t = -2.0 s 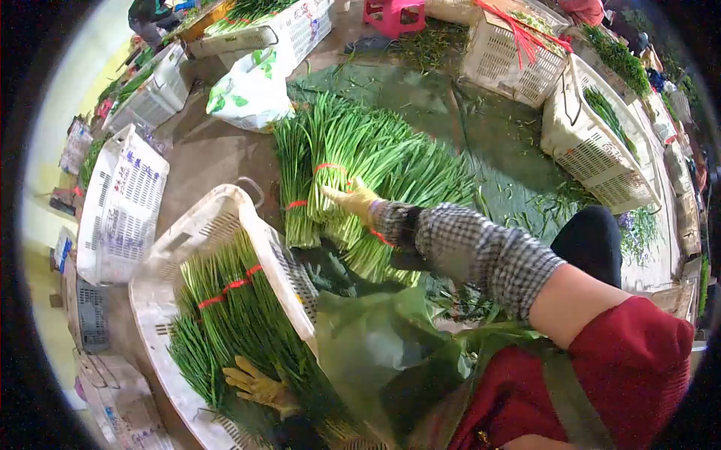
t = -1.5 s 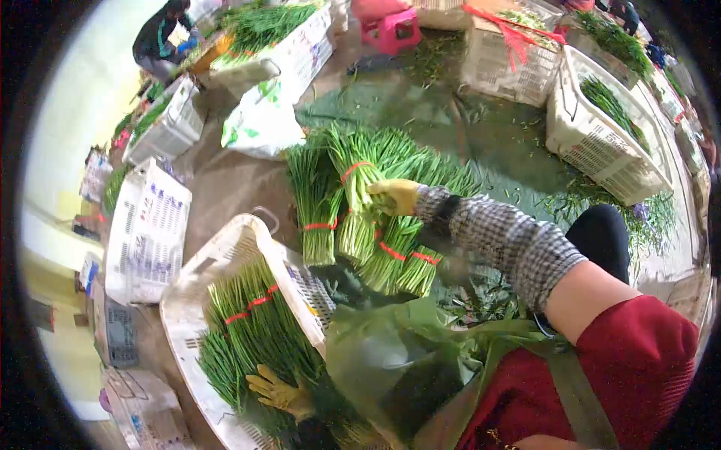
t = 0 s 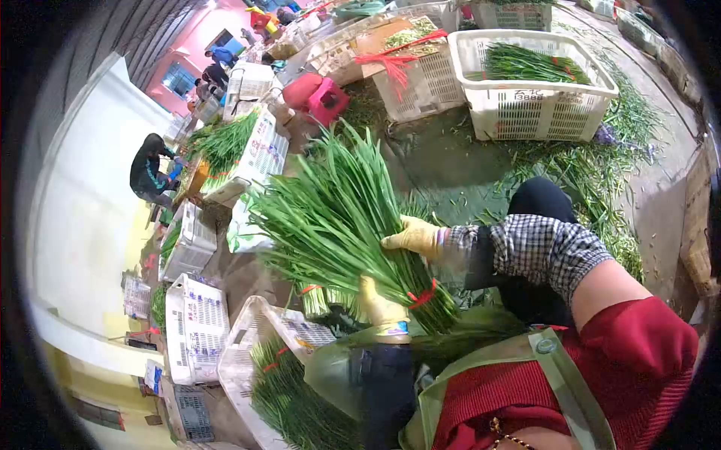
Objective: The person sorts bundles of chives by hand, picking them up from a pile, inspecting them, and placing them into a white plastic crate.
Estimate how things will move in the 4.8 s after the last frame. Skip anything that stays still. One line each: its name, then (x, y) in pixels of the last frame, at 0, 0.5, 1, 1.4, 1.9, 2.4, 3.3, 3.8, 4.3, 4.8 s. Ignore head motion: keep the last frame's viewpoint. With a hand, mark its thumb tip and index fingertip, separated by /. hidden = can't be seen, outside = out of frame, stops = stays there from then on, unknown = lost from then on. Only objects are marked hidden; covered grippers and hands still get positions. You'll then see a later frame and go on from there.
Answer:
chive bundle with red tie: (355, 231) (351, 231) (358, 232) (366, 207) (354, 228) (361, 226) (361, 233) (369, 227) (348, 240) (370, 243)
left hand: (363, 272)/(372, 256) (378, 268)/(362, 258) (372, 268)/(361, 259) (361, 269)/(353, 260) (373, 265)/(364, 255) (372, 266)/(360, 260) (370, 269)/(359, 268) (374, 270)/(362, 268) (353, 271)/(345, 264) (377, 264)/(333, 261)
right hand: (380, 245)/(374, 230) (375, 250)/(379, 214) (385, 237)/(380, 227) (395, 217)/(387, 218) (378, 237)/(379, 200) (384, 232)/(379, 228) (372, 207)/(356, 168) (376, 177)/(379, 171) (409, 248)/(410, 234) (399, 229)/(397, 254)

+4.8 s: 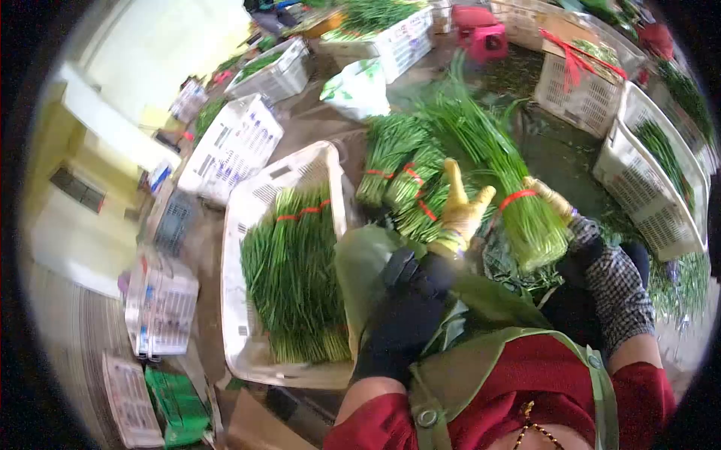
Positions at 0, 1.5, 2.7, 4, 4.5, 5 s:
chive bundle with red tie: (496, 169) (484, 182) (209, 265) (275, 252) (270, 241) (273, 236)
left hand: (489, 189)/(452, 158) (490, 175)/(449, 140) (210, 288)/(196, 271) (265, 262)/(261, 255) (256, 218)/(249, 212) (266, 216)/(264, 217)
right hand: (529, 176)/(509, 195) (503, 209)/(507, 158) (434, 226)/(419, 209) (438, 250)/(433, 241) (448, 251)/(443, 238) (459, 252)/(457, 241)

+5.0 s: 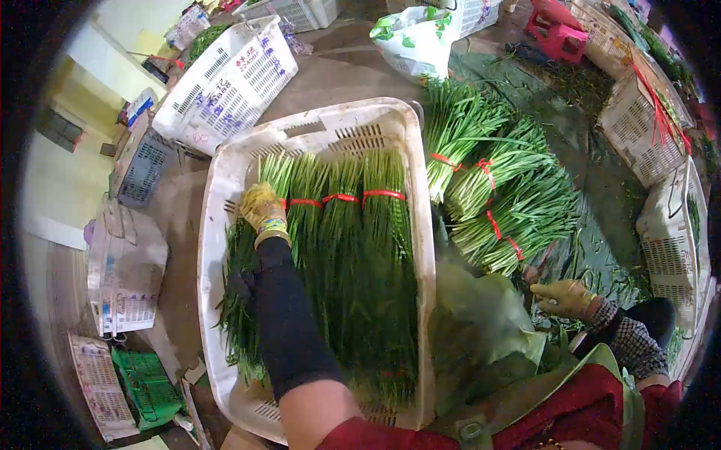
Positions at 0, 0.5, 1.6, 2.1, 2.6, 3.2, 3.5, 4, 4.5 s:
chive bundle with red tie: (274, 219) (250, 231) stops
chive bundle with red tie: (539, 225) (539, 225) (538, 233) (538, 234) (612, 248) (631, 222) (639, 226) (621, 222) (628, 220)
left hand: (269, 193)/(265, 192) (330, 186)/(352, 206) (471, 233)/(473, 214) (468, 233)/(466, 215) (485, 204)/(481, 191) (632, 257)/(627, 238) (634, 282)/(623, 256) (613, 259)/(608, 244) (620, 271)/(611, 251)
right hand: (542, 307)/(537, 288) (546, 300)/(542, 284) (514, 240)/(510, 256) (512, 243)/(508, 255) (620, 250)/(606, 250) (644, 328)/(658, 256) (647, 291)/(659, 243) (645, 266)/(639, 249) (652, 265)/(648, 239)

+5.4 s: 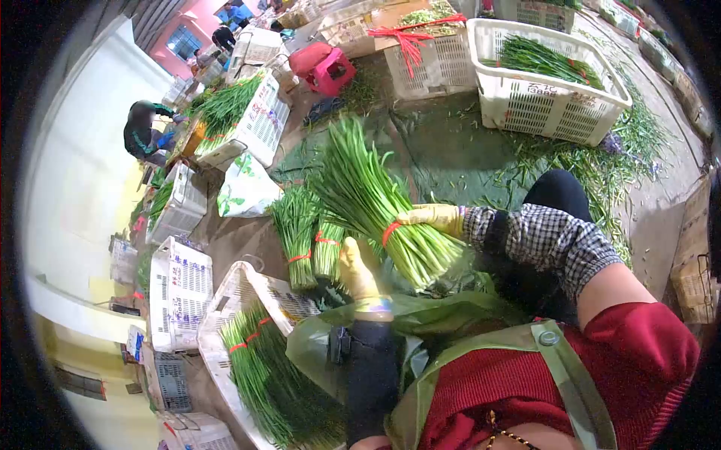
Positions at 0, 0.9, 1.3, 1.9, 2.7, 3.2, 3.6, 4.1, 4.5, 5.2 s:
chive bundle with red tie: (377, 208) (357, 213) (363, 210) (364, 216) (370, 208) (359, 209) (355, 218) (398, 218) (403, 230) (350, 242)
left hand: (348, 240)/(357, 229) (361, 239)/(363, 234) (377, 239)/(376, 234) (368, 239)/(366, 237) (383, 239)/(376, 237) (361, 238)/(364, 234) (349, 239)/(359, 227) (378, 234)/(341, 211) (389, 258)/(364, 213) (319, 245)/(317, 224)
right hand: (400, 219)/(390, 233) (386, 210)/(386, 185) (368, 227)/(351, 204) (404, 178)/(404, 178) (382, 206)/(386, 202) (415, 163)/(419, 140) (408, 258)/(397, 238) (398, 199)/(391, 226) (391, 176)/(366, 230) (379, 268)/(358, 208)

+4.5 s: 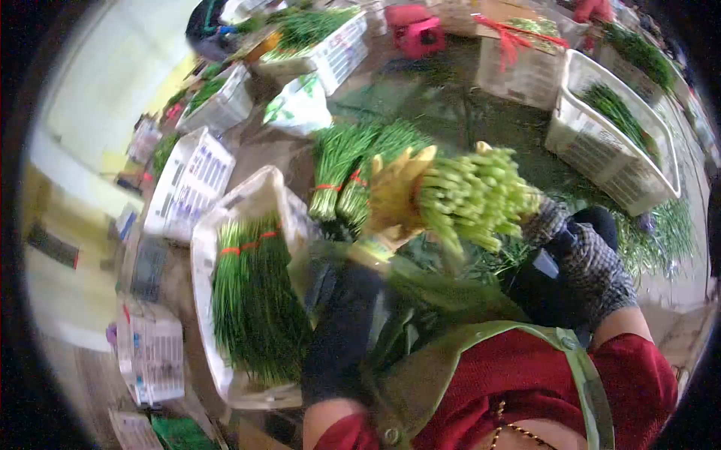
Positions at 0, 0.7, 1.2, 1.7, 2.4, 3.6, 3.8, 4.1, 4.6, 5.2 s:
chive bundle with red tie: (229, 281) (229, 281) (229, 281) (233, 290) (238, 308) (243, 278) stops
chive bundle with red tie: (467, 200) (410, 189) (349, 153) (258, 180) (222, 285) (219, 304) (219, 304) (219, 304) (221, 293) (219, 288)
left hand: (454, 218)/(451, 163) (397, 173)/(395, 154) (337, 181)/(297, 150) (227, 275)/(203, 274) (247, 284)/(228, 284) (248, 288)/(225, 283) (248, 289)/(223, 284) (248, 285)/(222, 273) (234, 286)/(209, 278) (232, 255)/(212, 249)
right hand: (485, 144)/(444, 181) (438, 224)/(436, 159) (354, 151)/(349, 121) (232, 168)/(236, 160) (175, 262)/(181, 268) (228, 259)/(235, 251) (228, 260)/(236, 258) (243, 265)/(252, 256) (265, 259)/(273, 248) (264, 256)/(272, 245)

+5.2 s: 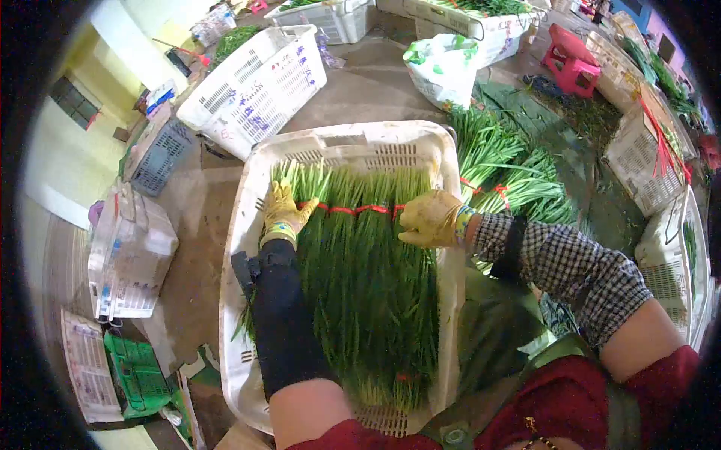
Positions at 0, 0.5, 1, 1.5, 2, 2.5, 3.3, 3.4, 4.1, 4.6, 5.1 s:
chive bundle with red tie: (520, 210) (520, 210) (520, 210) (520, 210) (528, 224) (558, 222) (659, 275) (655, 273) (648, 248) (656, 249) (650, 253)
left hand: (315, 201)/(284, 178) (320, 215)/(286, 187) (308, 251)/(280, 227) (337, 297)/(303, 271) (339, 293)/(312, 267) (410, 289)/(388, 255) (633, 253)/(642, 255) (630, 254)/(640, 251) (624, 258)/(621, 249) (625, 266)/(620, 259) (616, 258)/(611, 252)
right hand: (404, 239)/(415, 226) (401, 235)/(413, 224) (398, 225)/(410, 219) (574, 187)/(563, 190) (504, 238)/(492, 250) (539, 230)/(524, 237) (652, 323)/(624, 308) (642, 320)/(624, 287) (632, 269)/(628, 247) (641, 266)/(639, 243) (646, 258)/(635, 248)

